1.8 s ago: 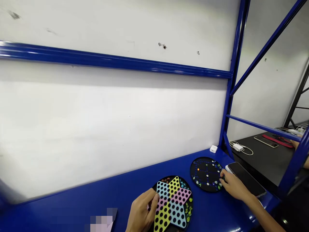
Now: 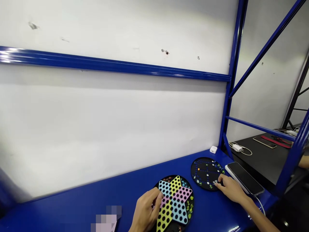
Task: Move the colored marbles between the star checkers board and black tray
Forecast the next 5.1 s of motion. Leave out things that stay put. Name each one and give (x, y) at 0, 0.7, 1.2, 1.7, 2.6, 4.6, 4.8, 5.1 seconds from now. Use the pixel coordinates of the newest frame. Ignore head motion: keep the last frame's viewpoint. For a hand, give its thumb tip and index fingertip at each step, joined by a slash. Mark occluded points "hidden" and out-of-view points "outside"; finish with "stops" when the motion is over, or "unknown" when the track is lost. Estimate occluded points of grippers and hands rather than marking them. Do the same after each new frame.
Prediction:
left hand: (161, 193)/(159, 205) (161, 194)/(158, 206) (161, 194)/(159, 207) (157, 192)/(156, 204) (156, 193)/(156, 202) outside (177, 231)/(186, 231) (175, 231)/outside
right hand: (217, 182)/(220, 183) (211, 178)/(211, 177) (216, 180)/(211, 174) unknown

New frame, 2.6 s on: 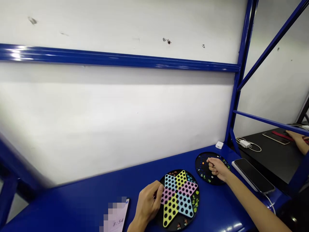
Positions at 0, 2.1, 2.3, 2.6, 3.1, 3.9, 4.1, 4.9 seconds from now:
left hand: (162, 185)/(162, 194) (184, 223)/(190, 224) (182, 222)/(191, 222) (181, 221)/(188, 228) (180, 198)/(183, 196) (189, 166)/(191, 160) (194, 162)/(195, 157) (162, 169)/(168, 167)
right hand: (209, 157)/(208, 161) (206, 157)/(209, 165) (206, 158)/(211, 165) (202, 159)/(205, 165) (197, 167)/(200, 170) (199, 151)/(202, 159) (207, 149)/(209, 157) (192, 161)/(196, 169)

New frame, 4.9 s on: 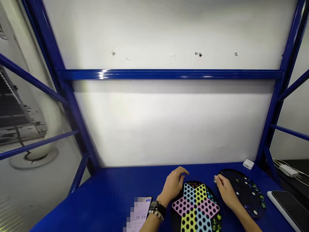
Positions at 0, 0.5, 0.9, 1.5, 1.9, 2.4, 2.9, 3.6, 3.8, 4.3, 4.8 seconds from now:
left hand: (183, 175)/(189, 175) (161, 179)/(167, 184) (162, 183)/(169, 190) (164, 186)/(171, 194) (165, 187)/(171, 195) (165, 187)/(172, 195) (168, 187)/(174, 194) (170, 188)/(176, 195) stops
right hand: (214, 175)/(219, 185) (178, 191)/(178, 186) (176, 188)/(177, 188) (175, 187)/(176, 188) (172, 192)/(173, 189) (172, 189)/(175, 182) (212, 179)/(212, 169) (255, 186)/(253, 187) (248, 181)/(249, 184) (251, 176)/(254, 185) (253, 187)/(261, 196)

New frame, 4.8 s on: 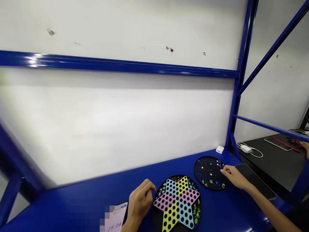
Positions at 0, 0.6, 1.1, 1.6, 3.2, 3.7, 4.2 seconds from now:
right hand: (223, 169)/(228, 174) (219, 165)/(220, 165) (219, 158)/(219, 160) (215, 162)/(217, 162) (199, 161)/(202, 164) (201, 161)/(203, 164) (205, 160)/(212, 164)

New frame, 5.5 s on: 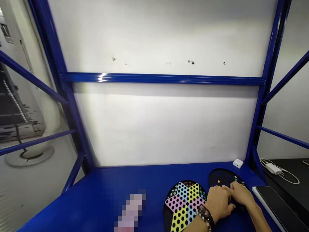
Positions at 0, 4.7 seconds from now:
right hand: (225, 186)/(232, 193) (228, 192)/(228, 195)

